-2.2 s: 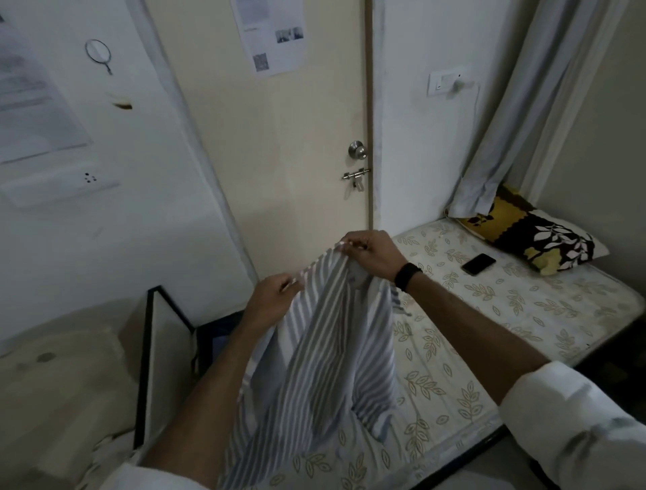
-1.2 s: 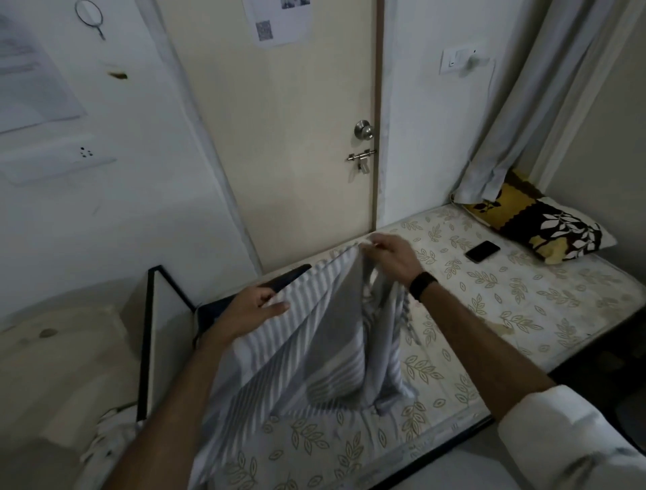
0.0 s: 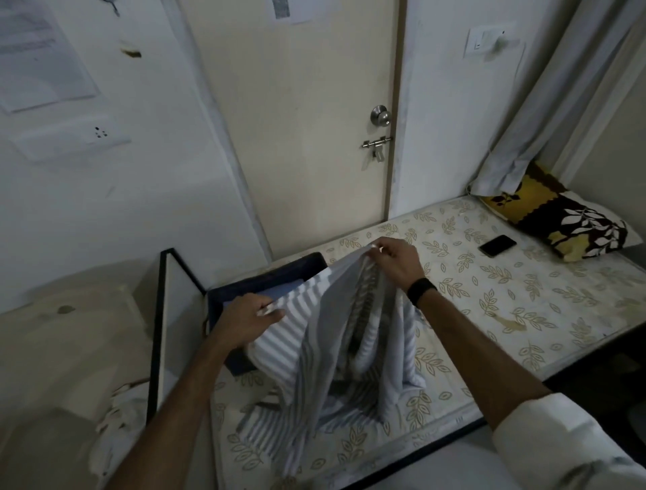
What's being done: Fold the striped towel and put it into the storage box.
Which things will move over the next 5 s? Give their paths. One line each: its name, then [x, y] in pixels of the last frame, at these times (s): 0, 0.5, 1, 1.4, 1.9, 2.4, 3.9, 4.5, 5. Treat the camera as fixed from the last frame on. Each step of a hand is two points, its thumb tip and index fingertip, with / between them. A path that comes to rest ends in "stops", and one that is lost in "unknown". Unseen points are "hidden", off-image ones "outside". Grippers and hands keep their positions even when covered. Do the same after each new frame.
grey and white striped towel: [333, 349] [316, 366] [326, 385] [344, 373] [352, 366] [355, 373] [337, 386] [341, 387] [330, 375]
left hand: [284, 309]/[262, 324] [274, 310]/[263, 329] [309, 319]/[305, 301] [333, 317]/[329, 328] [352, 318]/[353, 293] [338, 310]/[336, 314] [322, 311]/[330, 307] [327, 313]/[337, 309] [285, 290]/[292, 287]
right hand: [369, 251]/[369, 256] [346, 284]/[349, 284] [327, 309]/[318, 300] [369, 305]/[361, 300] [380, 301]/[373, 302] [384, 308]/[391, 317] [331, 311]/[333, 313] [335, 309]/[341, 310] [334, 334]/[343, 328]

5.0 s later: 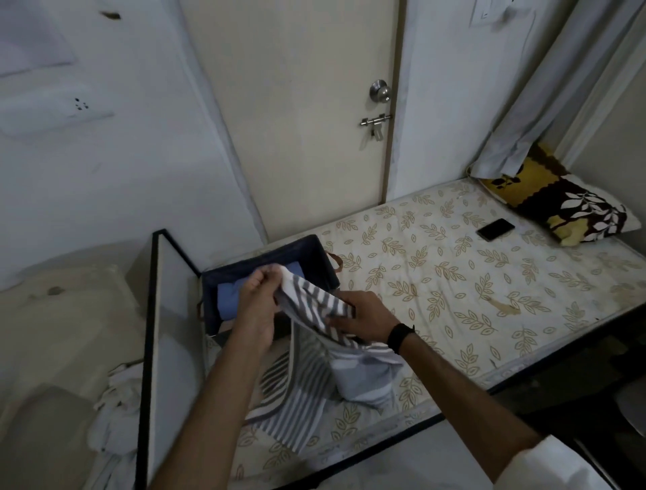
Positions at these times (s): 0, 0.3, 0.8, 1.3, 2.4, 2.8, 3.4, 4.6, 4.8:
grey and white striped towel: [323, 359] [287, 331] [261, 305] [259, 322] [270, 314] [282, 313] [301, 348] [279, 365] [279, 368]
left hand: [278, 272]/[285, 270] [206, 204]/[215, 202] [102, 155]/[113, 151] [89, 192]/[100, 191] [125, 173]/[131, 174] [163, 173]/[168, 184] [224, 253]/[223, 256] [271, 278]/[274, 293] [268, 281]/[278, 287]
right hand: [328, 317]/[338, 311] [331, 331]/[347, 327] [361, 328]/[366, 336] [377, 382]/[372, 343] [414, 344]/[418, 337] [419, 345]/[416, 355] [387, 337]/[390, 341] [286, 292]/[288, 295] [279, 290]/[285, 289]

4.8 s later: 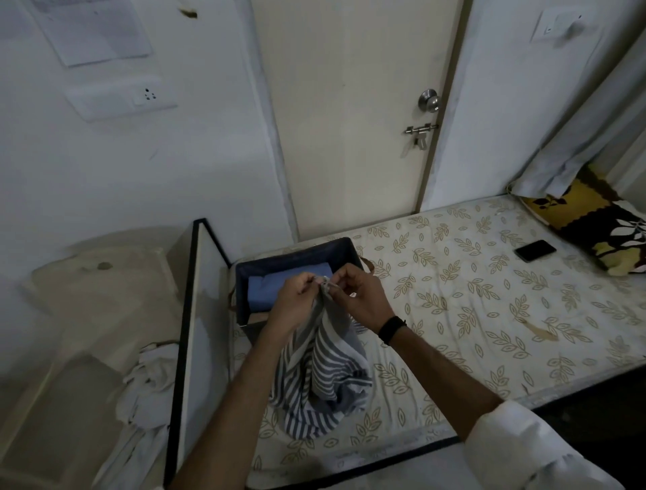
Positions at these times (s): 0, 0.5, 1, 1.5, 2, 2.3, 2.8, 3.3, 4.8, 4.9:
grey and white striped towel: [323, 364] [330, 366] [318, 338] [303, 288] [295, 264] [287, 279] [295, 319] [319, 381] [319, 432] [323, 453]
left hand: [319, 277]/[326, 284] [330, 284]/[327, 287] [274, 233]/[281, 236] [191, 191]/[194, 190] [164, 182]/[159, 186] [173, 179]/[170, 190] [165, 206]/[170, 220] [124, 235]/[128, 257] [184, 403]/[187, 420] [197, 428]/[203, 436]
right hand: [328, 287]/[333, 287] [327, 286]/[335, 288] [346, 319]/[346, 310] [354, 201]/[360, 186] [355, 145]/[363, 138] [354, 159]/[372, 153] [386, 202]/[405, 203] [412, 209]/[418, 211] [403, 357]/[408, 358] [409, 383]/[417, 384]

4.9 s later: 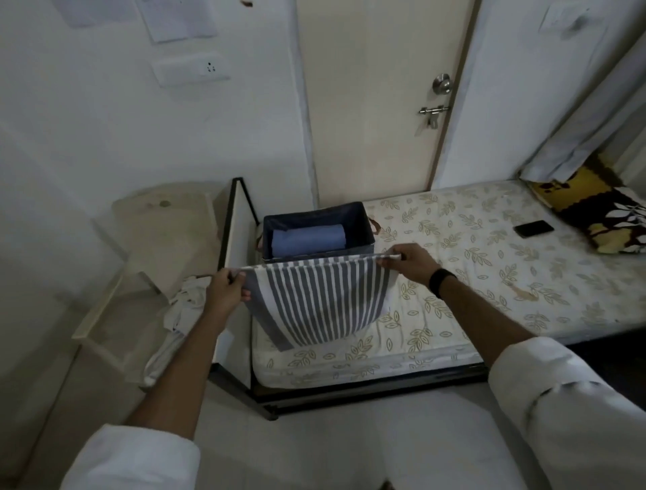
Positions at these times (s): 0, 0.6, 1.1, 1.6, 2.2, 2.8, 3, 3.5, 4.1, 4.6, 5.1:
grey and white striped towel: [318, 300] [313, 356] [308, 372] [304, 319] [312, 245] [307, 282] [310, 334] [323, 345] [330, 326] [330, 332] [331, 341]
left hand: [239, 274]/[242, 281] [248, 356]/[241, 369] [243, 365]/[237, 381] [235, 256]/[244, 262] [221, 135]/[226, 147] [231, 264]/[238, 267] [240, 319]/[245, 327] [265, 338]/[268, 342] [292, 322]/[290, 321] [313, 307]/[314, 312] [308, 308]/[307, 306]
right hand: [380, 261]/[387, 267] [389, 351]/[393, 356] [384, 353]/[393, 364] [376, 239]/[369, 243] [385, 127]/[379, 141] [371, 248]/[368, 257] [371, 302]/[372, 311] [385, 329]/[393, 339] [375, 305]/[376, 307] [337, 324]/[336, 299] [322, 333]/[318, 318]

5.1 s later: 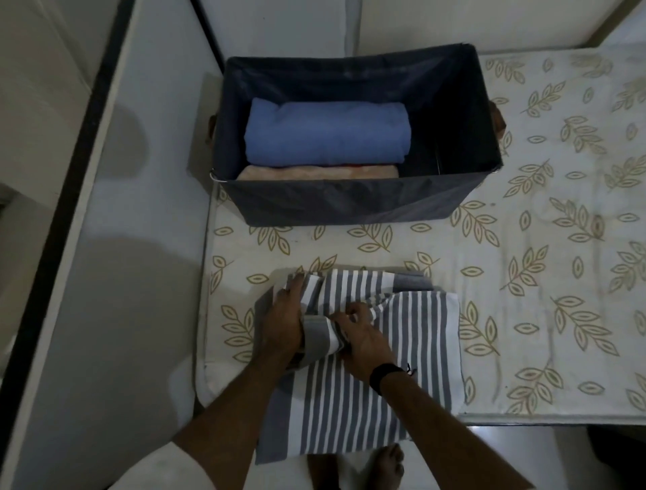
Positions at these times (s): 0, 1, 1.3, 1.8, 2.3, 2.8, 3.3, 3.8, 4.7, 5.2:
grey and white striped towel: [353, 379] [351, 378] [348, 374] [353, 377] [359, 378] [352, 377] [353, 375] [352, 374] [350, 365] [348, 370]
left hand: [313, 297]/[310, 289] [286, 299]/[263, 297] [249, 288]/[249, 272] [346, 314]/[342, 286] [359, 288]/[352, 293] [315, 282]/[308, 281] [296, 320]/[290, 312] [272, 310]/[267, 314] [273, 287]/[258, 284] [282, 373]/[261, 385]
right hand: [336, 348]/[331, 314] [334, 349]/[335, 321] [335, 349]/[335, 323] [338, 345]/[351, 314] [336, 338]/[378, 287] [341, 341]/[361, 298] [346, 343]/[351, 331] [327, 330]/[345, 311] [420, 302]/[427, 309] [424, 405]/[440, 421]

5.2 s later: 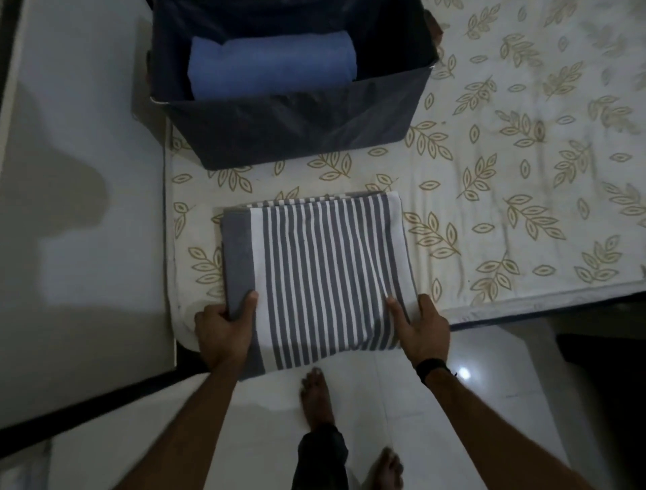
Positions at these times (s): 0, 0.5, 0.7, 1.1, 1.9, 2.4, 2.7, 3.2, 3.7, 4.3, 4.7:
grey and white striped towel: [318, 283] [323, 296] [325, 301] [330, 305] [311, 253] [320, 233] [317, 232] [317, 236] [308, 94] [277, 66] [274, 66]
left hand: [253, 293]/[237, 315] [271, 345]/[236, 344] [262, 369]/[250, 366] [231, 358]/[219, 341] [233, 242]/[231, 237] [239, 194]/[229, 209] [301, 231]/[290, 200] [271, 230]/[245, 245] [209, 86]/[198, 111] [211, 76]/[195, 79] [234, 74]/[218, 35]
right hand: [391, 299]/[410, 315] [402, 361]/[400, 348] [413, 372]/[409, 359] [428, 349]/[444, 333] [403, 244]/[412, 246] [384, 187]/[394, 196] [336, 234]/[347, 202] [372, 222]/[386, 229] [401, 66]/[398, 70] [337, 36]/[361, 39] [320, 71]/[329, 20]

